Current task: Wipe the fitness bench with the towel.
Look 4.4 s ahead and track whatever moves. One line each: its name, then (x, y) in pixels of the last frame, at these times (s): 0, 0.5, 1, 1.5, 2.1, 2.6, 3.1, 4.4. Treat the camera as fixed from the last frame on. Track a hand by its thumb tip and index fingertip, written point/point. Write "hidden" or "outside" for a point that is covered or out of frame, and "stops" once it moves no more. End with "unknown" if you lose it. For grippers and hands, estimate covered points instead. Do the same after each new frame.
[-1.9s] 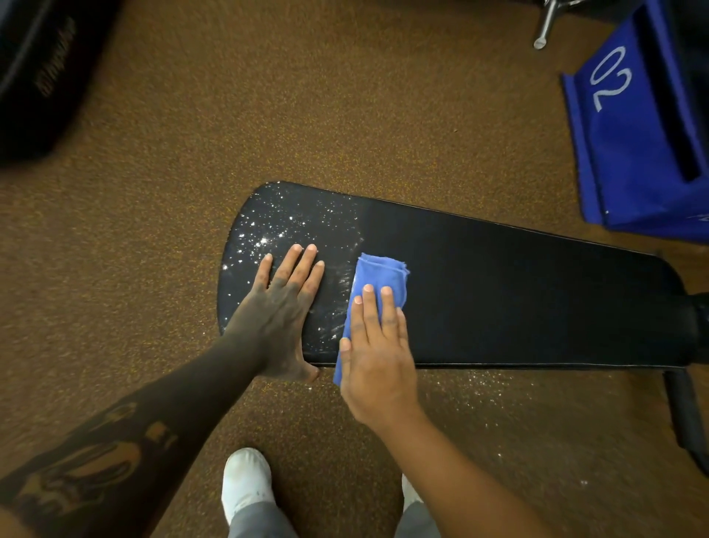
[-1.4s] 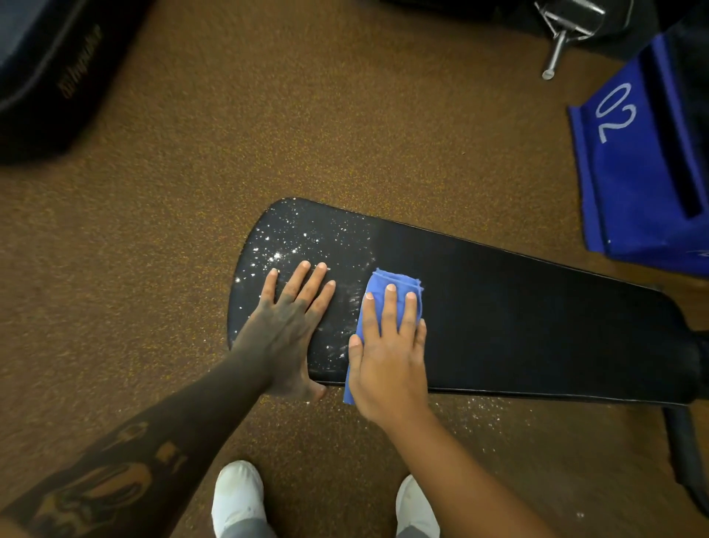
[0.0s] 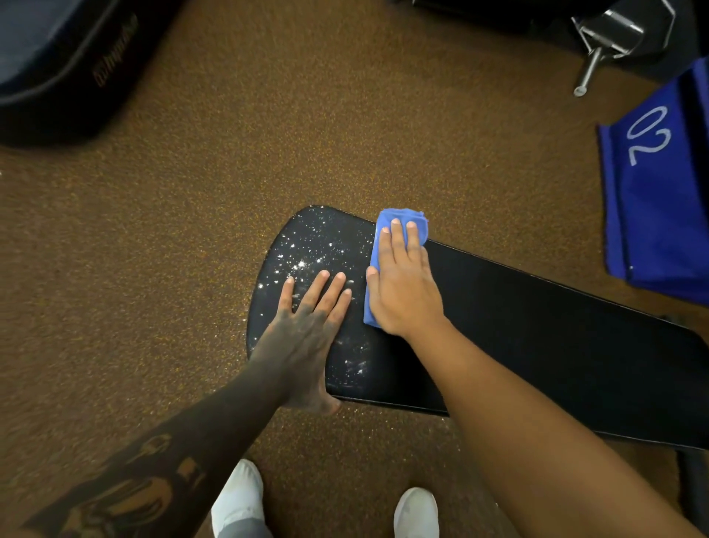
folded blue towel: (395, 267) (391, 277) (387, 273) (385, 258) (362, 275) (355, 248) (329, 247) (316, 251)
left hand: (352, 403)/(344, 286) (352, 403)/(344, 285) (358, 404)/(343, 284) (325, 309)/(265, 254) (323, 313)/(263, 254) (321, 315)/(259, 253) (292, 297)/(262, 256) (261, 293)/(260, 270)
right hand: (374, 267)/(391, 229) (375, 288)/(376, 247) (374, 282)/(374, 244) (357, 244)/(372, 211) (337, 276)/(342, 235) (331, 239)/(344, 202) (305, 245)/(305, 206) (288, 245)/(291, 208)

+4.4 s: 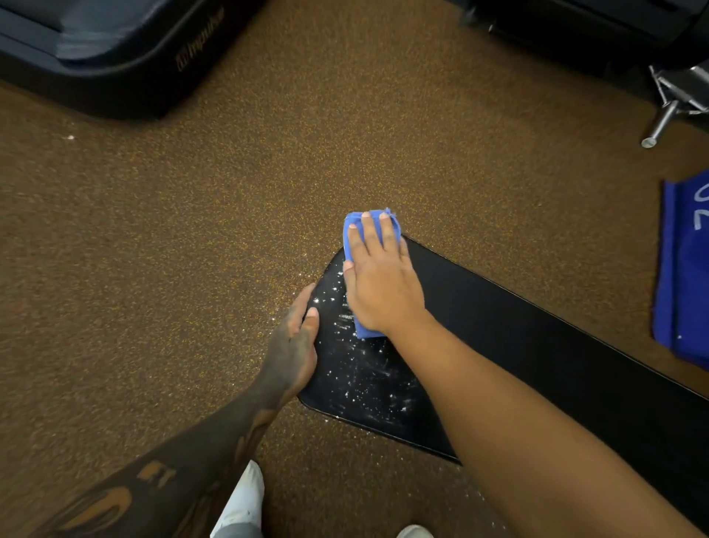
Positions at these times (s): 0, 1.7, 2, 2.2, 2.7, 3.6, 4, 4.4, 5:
folded blue towel: (376, 274) (372, 276) (365, 292) (356, 292) (341, 335) (350, 339) (355, 361) (361, 379) (378, 390)
right hand: (350, 263)/(357, 226) (352, 265)/(355, 228) (345, 286)/(341, 248) (330, 292)/(330, 252) (327, 341)/(317, 297) (334, 341)/(336, 295) (339, 363)/(345, 315) (344, 379)/(352, 332) (357, 399)/(373, 351)

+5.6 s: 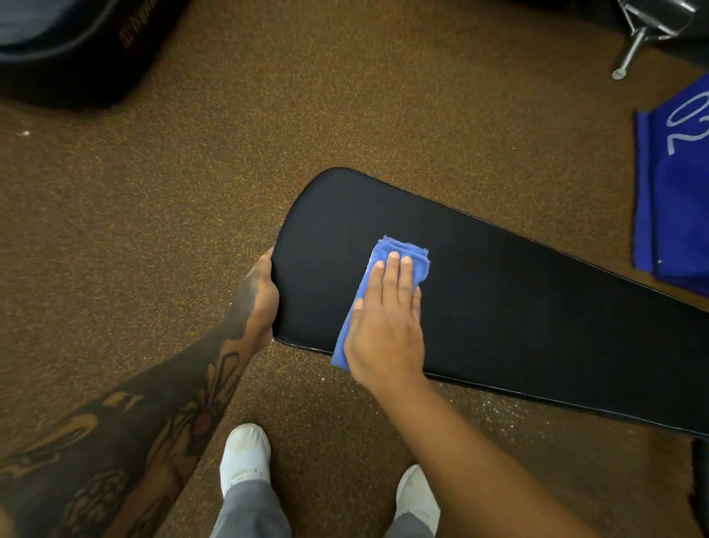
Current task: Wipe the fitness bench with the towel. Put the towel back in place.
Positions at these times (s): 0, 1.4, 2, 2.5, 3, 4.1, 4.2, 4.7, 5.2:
folded blue towel: (381, 304) (323, 275) (300, 312) (335, 311) (327, 325) outside hidden outside outside
left hand: (269, 256)/(296, 256) (268, 259)/(303, 257) (257, 264)/(299, 267) (273, 278)/(288, 306) (306, 358)/(314, 374) outside outside outside outside
right hand: (368, 300)/(386, 265) (312, 277)/(311, 234) (285, 334)/(280, 286) (304, 267)/(318, 235) (306, 270)/(318, 254) outside unknown

